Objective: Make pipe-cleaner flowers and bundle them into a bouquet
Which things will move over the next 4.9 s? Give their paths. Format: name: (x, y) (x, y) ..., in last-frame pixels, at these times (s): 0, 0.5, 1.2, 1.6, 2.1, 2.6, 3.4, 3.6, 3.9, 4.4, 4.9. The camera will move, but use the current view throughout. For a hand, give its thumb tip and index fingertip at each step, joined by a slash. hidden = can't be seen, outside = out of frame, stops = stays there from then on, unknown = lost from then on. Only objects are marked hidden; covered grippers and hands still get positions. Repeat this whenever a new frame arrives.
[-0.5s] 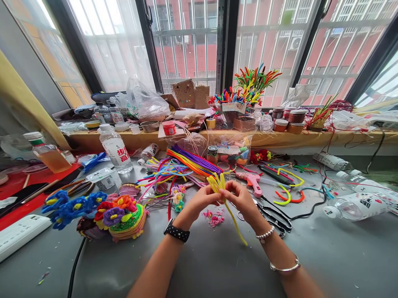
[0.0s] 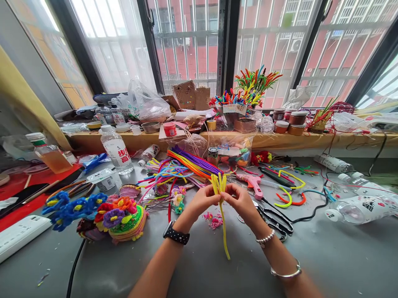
left hand: (225, 197)/(226, 193) (226, 199)/(227, 194) (226, 198)/(224, 196) (224, 197)/(222, 197) (226, 197)/(226, 194) (225, 192)/(226, 190) (227, 195)/(229, 194) (228, 195)/(229, 195) (227, 193)/(227, 192) (227, 194)/(227, 193) (227, 198)/(225, 204)
right hand: (221, 193)/(222, 193) (223, 194)/(221, 192) (224, 194)/(225, 195) (224, 193)/(228, 199) (224, 193)/(225, 196) (226, 188)/(227, 192) (224, 189)/(224, 190) (225, 189)/(225, 191) (226, 187)/(227, 192) (226, 187)/(226, 190) (230, 183)/(231, 187)

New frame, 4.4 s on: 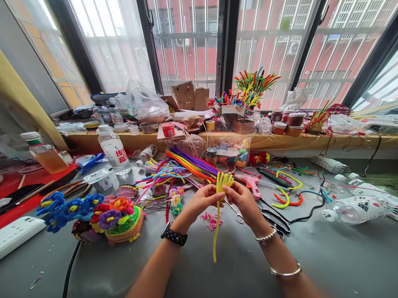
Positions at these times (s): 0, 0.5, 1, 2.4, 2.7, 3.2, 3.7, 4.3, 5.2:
folded yellow pipe cleaner: (222, 186) (220, 189) (221, 188) (219, 181) (210, 188) (209, 192) (211, 186) (224, 196) (225, 197)
left hand: (225, 195)/(225, 195) (225, 199)/(224, 205) (223, 198)/(223, 204) (221, 192)/(225, 183) (210, 181)/(220, 177) (215, 183)/(223, 195) (220, 186)/(229, 196) (232, 206)/(230, 213) (228, 196)/(230, 206)
right hand: (225, 188)/(225, 191) (228, 184)/(229, 188) (236, 185)/(233, 184) (231, 183)/(233, 182) (222, 188)/(218, 188) (214, 198)/(207, 202) (216, 200)/(215, 213) (227, 186)/(225, 192) (227, 188)/(226, 193)

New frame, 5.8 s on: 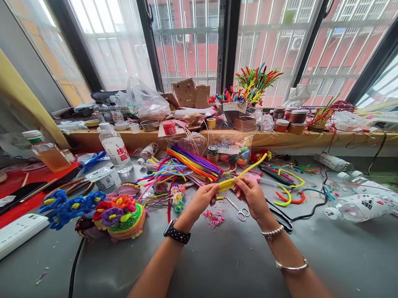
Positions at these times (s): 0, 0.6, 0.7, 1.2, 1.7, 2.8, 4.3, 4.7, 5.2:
folded yellow pipe cleaner: (227, 184) (227, 183) (226, 183) (221, 178) (215, 173) (210, 170) (223, 175) stops
large black scissors: (275, 215) (275, 215) (275, 215) (275, 215) (275, 215) (262, 215) (233, 214) (230, 215) (230, 216)
left hand: (221, 185)/(218, 197) (220, 186)/(219, 193) (220, 186)/(219, 193) (213, 180)/(215, 184) (205, 175)/(207, 177) (201, 176)/(201, 175) (211, 179)/(209, 182) (208, 178)/(207, 183) (207, 178)/(207, 183)
right hand: (235, 179)/(235, 185) (243, 176)/(242, 176) (247, 175)/(246, 176) (258, 171)/(258, 174) (275, 179)/(273, 179) (270, 227)/(276, 230) (243, 239)/(227, 224) (236, 236)/(227, 225) (232, 234)/(230, 233)

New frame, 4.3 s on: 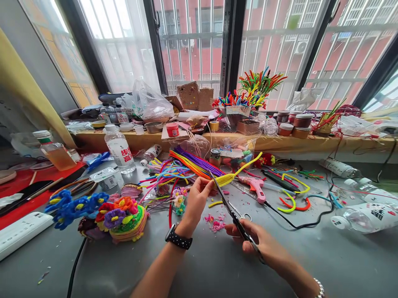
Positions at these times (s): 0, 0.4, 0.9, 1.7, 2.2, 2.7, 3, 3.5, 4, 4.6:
right hand: (246, 246)/(229, 230) (239, 243)/(229, 231) (235, 240)/(232, 239) (242, 245)/(228, 231) (235, 243)/(232, 240) (235, 244)/(233, 240) (235, 243)/(233, 239) stops

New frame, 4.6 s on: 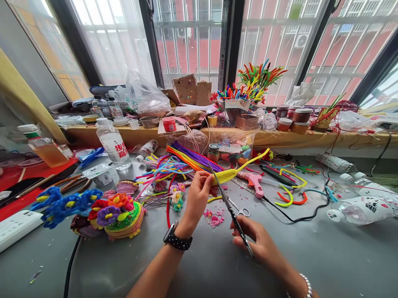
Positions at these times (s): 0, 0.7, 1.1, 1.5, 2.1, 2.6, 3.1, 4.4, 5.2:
right hand: (232, 238)/(231, 231) (242, 239)/(229, 232) (238, 240)/(227, 233) (245, 244)/(224, 231) (249, 244)/(224, 224) (234, 240)/(229, 236) (243, 240)/(227, 229) (236, 239)/(236, 237) (234, 241)/(234, 240)

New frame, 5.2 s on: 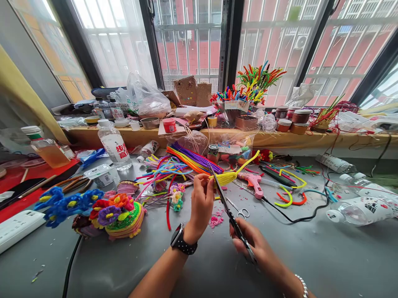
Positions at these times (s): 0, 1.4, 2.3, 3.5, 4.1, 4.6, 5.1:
folded yellow pipe cleaner: (226, 178) (226, 181) (224, 182) (218, 193) stops
large black scissors: (233, 220) (231, 220) (231, 220) (266, 198) (268, 206) (275, 212) (274, 212)
left hand: (212, 180)/(210, 181) (212, 181)/(211, 187) (212, 182)/(211, 188) (207, 209)/(210, 210) (205, 210)/(205, 214) (201, 207)/(204, 208) (205, 202)/(203, 210)
right hand: (233, 240)/(233, 240) (234, 239)/(231, 241) (235, 239)/(233, 241) (261, 204)/(265, 222) (277, 219)/(277, 218) (288, 227)/(289, 224) (288, 224)/(287, 220)

